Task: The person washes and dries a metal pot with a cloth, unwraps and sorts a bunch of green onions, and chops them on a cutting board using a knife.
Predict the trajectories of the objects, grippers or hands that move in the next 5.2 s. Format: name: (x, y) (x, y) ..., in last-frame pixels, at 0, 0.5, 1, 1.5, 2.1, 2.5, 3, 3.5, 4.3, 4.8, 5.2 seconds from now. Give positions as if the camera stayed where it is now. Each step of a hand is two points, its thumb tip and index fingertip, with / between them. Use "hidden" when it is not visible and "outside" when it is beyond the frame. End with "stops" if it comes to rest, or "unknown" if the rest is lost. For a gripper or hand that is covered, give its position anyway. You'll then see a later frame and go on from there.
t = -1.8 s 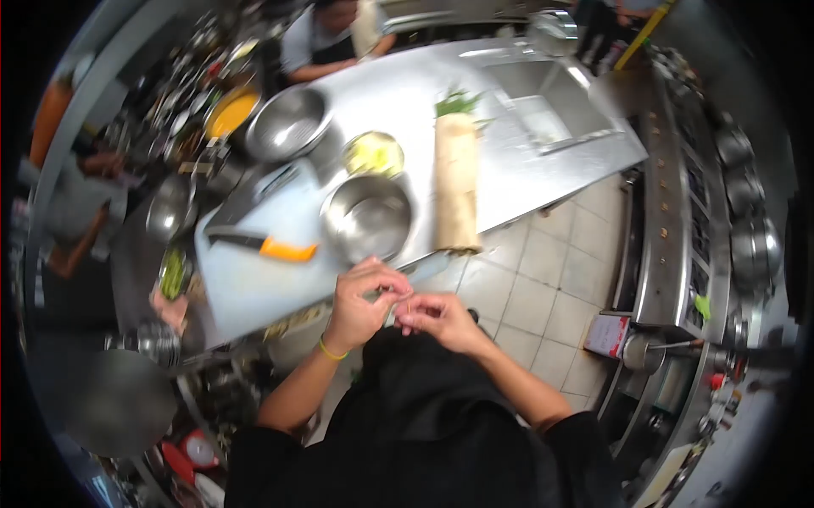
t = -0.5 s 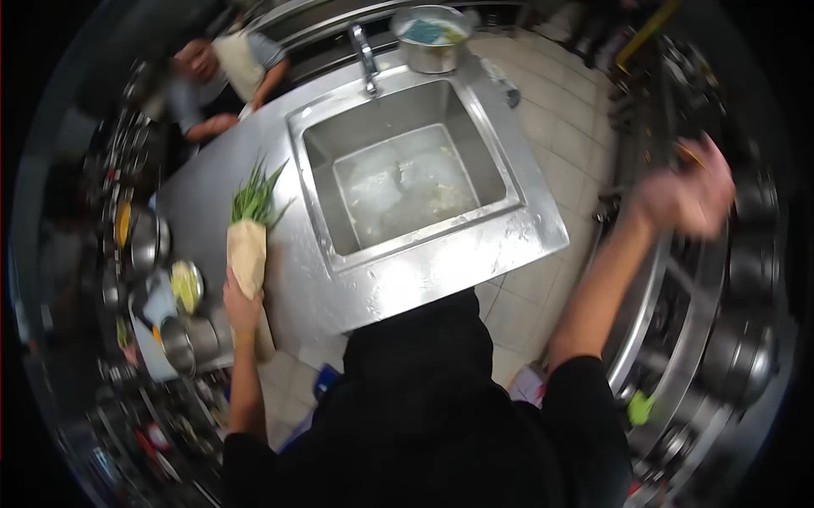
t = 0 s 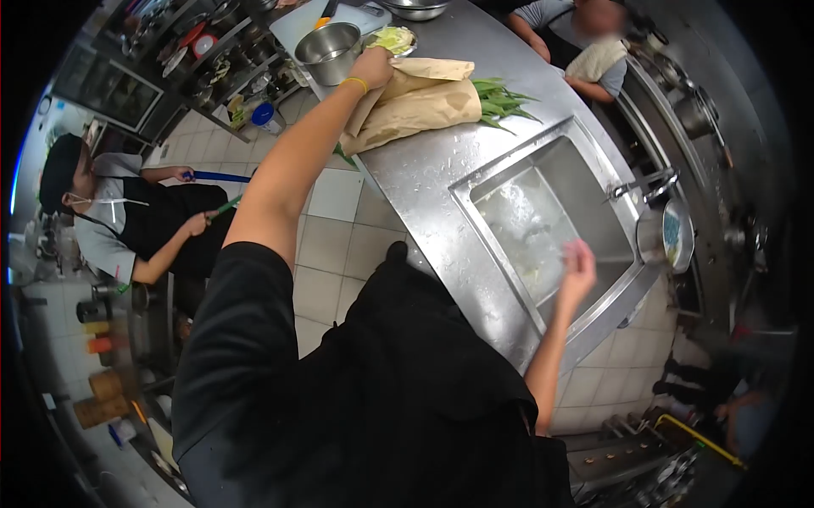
bunch of green onions: (464, 104) (420, 105) (423, 115) stops
brown wrapping paper: (410, 104) (381, 90) (363, 66) (330, 75) stops
wilted onion leaf: hidden hidden hidden hidden hidden hidden (397, 79) (478, 29) (654, 295) hidden hidden
left hand: (387, 65)/(392, 60) (356, 26)/(367, 21) outside (324, 50)/(335, 36) (372, 116)/(368, 112) (373, 104)/(369, 102) (388, 68)/(400, 66) (378, 112)/(393, 99) (372, 97)/(370, 99) (369, 70)/(372, 64) (357, 25)/(359, 18)
right hand: (571, 250)/(575, 241) (409, 107)/(437, 119) (408, 121)/(445, 114) (460, 154)/(476, 144) (423, 119)/(430, 124) (432, 109)/(434, 113) (418, 66)/(414, 65) (480, 41)/(487, 32) (726, 319)/(734, 322) (401, 120)/(395, 101) (400, 106)/(390, 89)

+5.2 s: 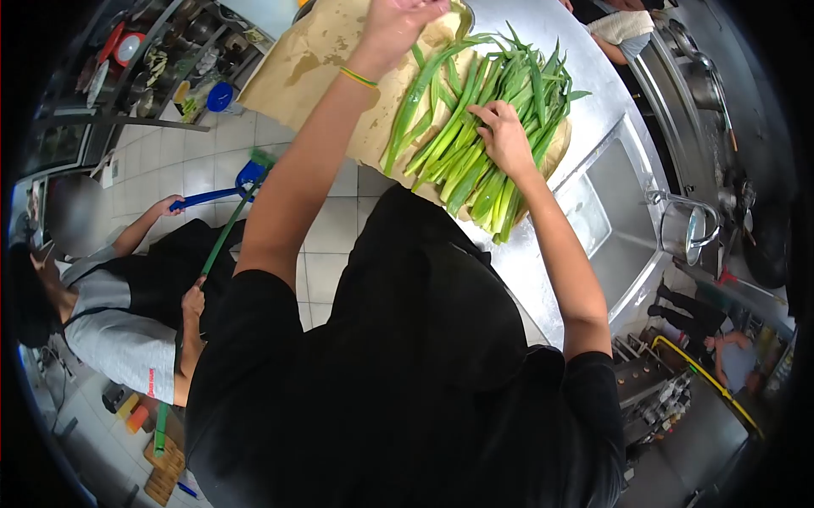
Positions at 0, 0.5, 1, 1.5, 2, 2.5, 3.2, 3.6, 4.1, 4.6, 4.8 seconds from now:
wilted onion leaf: hidden hidden (486, 146) (449, 147) (424, 144) (386, 65) (660, 281) (702, 343) hidden hidden hidden
left hand: (440, 13)/(443, 0) (464, 94)/(473, 85) (490, 131)/(503, 112) (440, 156)/(432, 154) (414, 123)/(423, 110) (402, 60)/(417, 24) (652, 316)/(651, 305) (625, 227)/(638, 217) (496, 160)/(508, 135) (477, 154)/(490, 156) (450, 134)/(456, 136)
right hand: (483, 130)/(471, 107) (491, 134)/(494, 131) (538, 153)/(541, 133) (504, 166)/(504, 159) (481, 140)/(481, 131) (465, 143)/(459, 136) (628, 282)/(634, 276) (705, 341)/(707, 336) (657, 249)/(662, 243) (506, 166)/(506, 160) (501, 163)/(502, 158)

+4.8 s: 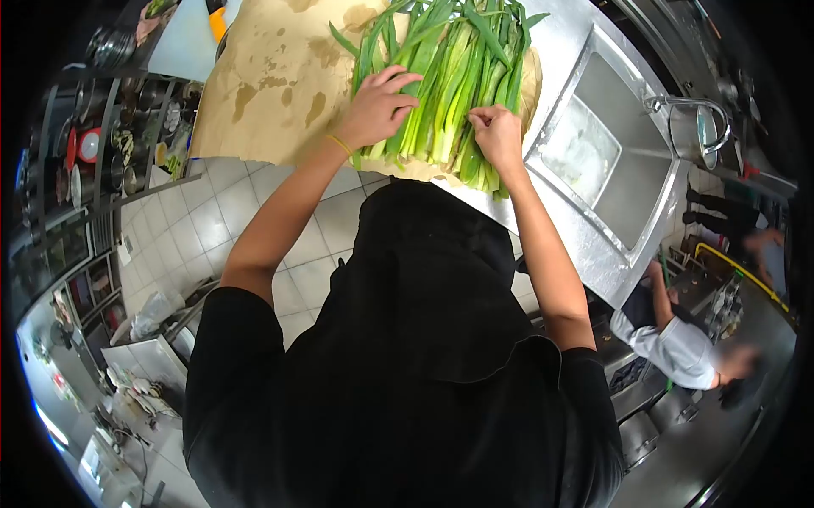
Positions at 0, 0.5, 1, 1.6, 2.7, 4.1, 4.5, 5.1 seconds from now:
wilted onion leaf: hidden hidden hidden (475, 120) (704, 177) hidden hidden hidden
wilted onion leaf: hidden hidden hidden hidden hidden (441, 12) (674, 203) (714, 177)
wilted onion leaf: hidden hidden hidden hidden hidden (570, 120) (650, 240) (703, 200)
left hand: (407, 109)/(414, 108) (423, 110)/(450, 110) (426, 114)/(464, 114) (411, 107)/(441, 102) (468, 112)/(456, 110) (463, 17)/outside (682, 235)/(685, 191) (577, 230)/(574, 199)
right hand: (473, 118)/(472, 113) (473, 108)/(471, 102) (462, 125)/(469, 119) (477, 126)/(482, 127) (696, 192)/(702, 188) (568, 119)/(578, 121) (654, 208)/(658, 210) (718, 184)/(721, 185)

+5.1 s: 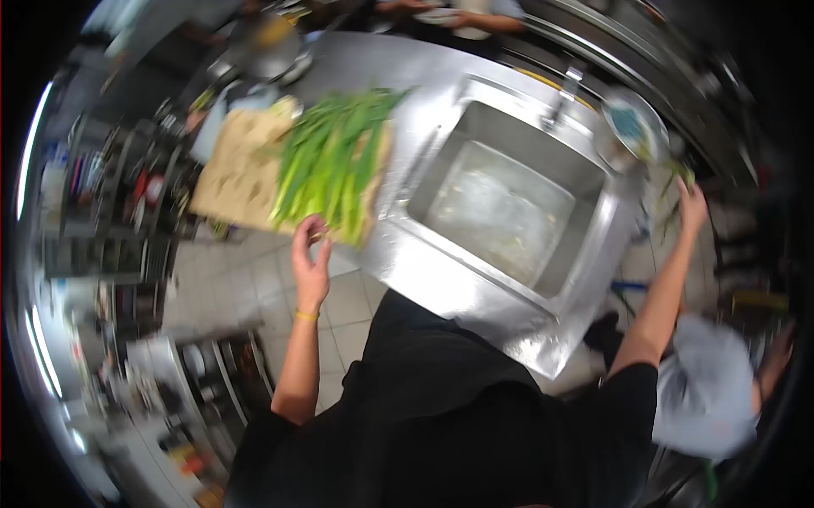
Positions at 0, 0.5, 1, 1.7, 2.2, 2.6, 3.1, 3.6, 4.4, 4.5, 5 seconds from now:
bunch of green onions: (331, 160) (331, 160) (331, 160) (331, 164) (325, 166) (322, 165) (326, 163) (320, 158) (312, 176) (314, 175) (317, 170)
left hand: (328, 241)/(316, 217) (274, 193)/(268, 186) (287, 193)/(285, 184) (300, 200)/(298, 190) (315, 186)/(320, 181) (313, 173)/(324, 182) (319, 180)/(332, 180) (314, 162)/(329, 168) (302, 194)/(315, 195) (308, 198)/(319, 199) (307, 192)/(323, 192)
right hand: (679, 180)/(689, 182) (340, 208)/(347, 187) (349, 199)/(370, 190) (345, 202)/(365, 194) (319, 188)/(346, 180) (312, 170)/(332, 182) (306, 171)/(338, 171) (303, 160)/(323, 153) (296, 190)/(327, 184) (296, 194)/(330, 187) (313, 185)/(334, 181)

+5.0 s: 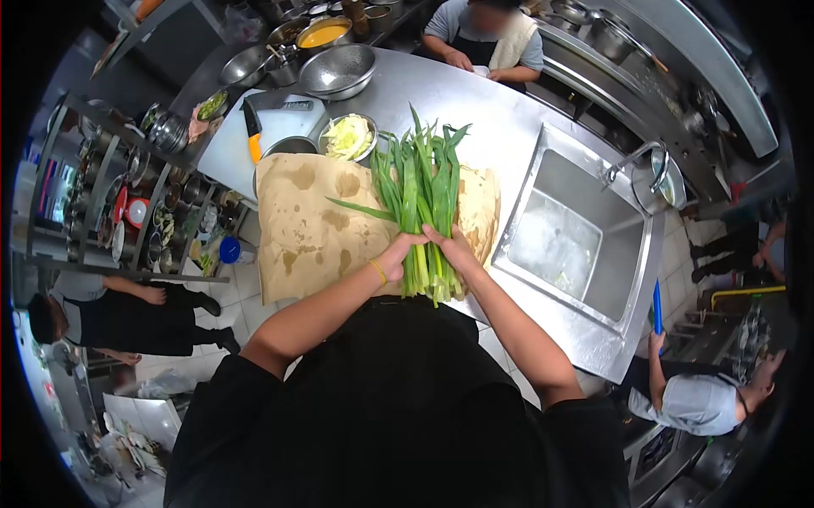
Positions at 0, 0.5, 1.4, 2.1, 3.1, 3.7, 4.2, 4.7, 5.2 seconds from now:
bunch of green onions: (422, 210) (415, 175) (235, 136) stops
brown wrapping paper: (337, 226) (337, 226) (337, 226) (372, 219) (727, 305) hidden hidden hidden hidden
left hand: (427, 236)/(438, 235) (420, 207)/(428, 193) (230, 130)/(240, 128) (292, 261)/(293, 236) (709, 304)/(701, 274) (511, 293)/(499, 249) (254, 286)/(244, 263) (201, 219)/(195, 191) (222, 174)/(225, 139)
right hand: (428, 228)/(438, 223) (402, 198)/(429, 181) (230, 123)/(255, 107) (421, 233)/(460, 214) (732, 326)/(740, 321) (716, 255)/(723, 249) (442, 146)/(441, 129) (275, 109)/(275, 107) (270, 111)/(286, 114)

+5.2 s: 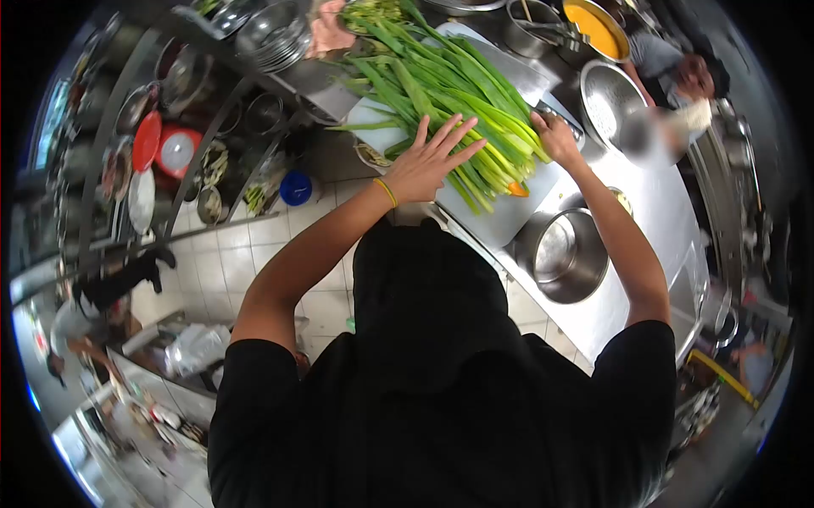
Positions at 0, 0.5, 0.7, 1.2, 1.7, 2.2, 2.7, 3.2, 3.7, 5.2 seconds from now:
bunch of green onions: (445, 108) (437, 92) (437, 94) (438, 102) (434, 102) (417, 100) (407, 95) (428, 108) (429, 119) (399, 83)
metal bowl of chopped greens: (375, 13) (375, 13) (375, 13) (375, 13) (375, 13) (375, 13) (363, 12) outside (645, 292) (627, 234)
left hand: (441, 182)/(484, 141) (463, 143)/(514, 108) (459, 148)/(508, 121) (448, 150)/(486, 135) (443, 155)/(487, 145) (441, 166)/(479, 148) (440, 163)/(469, 138) (439, 157)/(479, 149) (440, 158)/(482, 152) (436, 158)/(472, 117)
right hand: (532, 109)/(538, 117) (502, 122)/(523, 130) (467, 156)/(491, 140) (539, 161)/(545, 148) (508, 181)/(504, 162) (492, 76)/(487, 67) (406, 8)/(414, 13) (605, 40)/(596, 29) (626, 307)/(620, 302) (437, 168)/(464, 105)

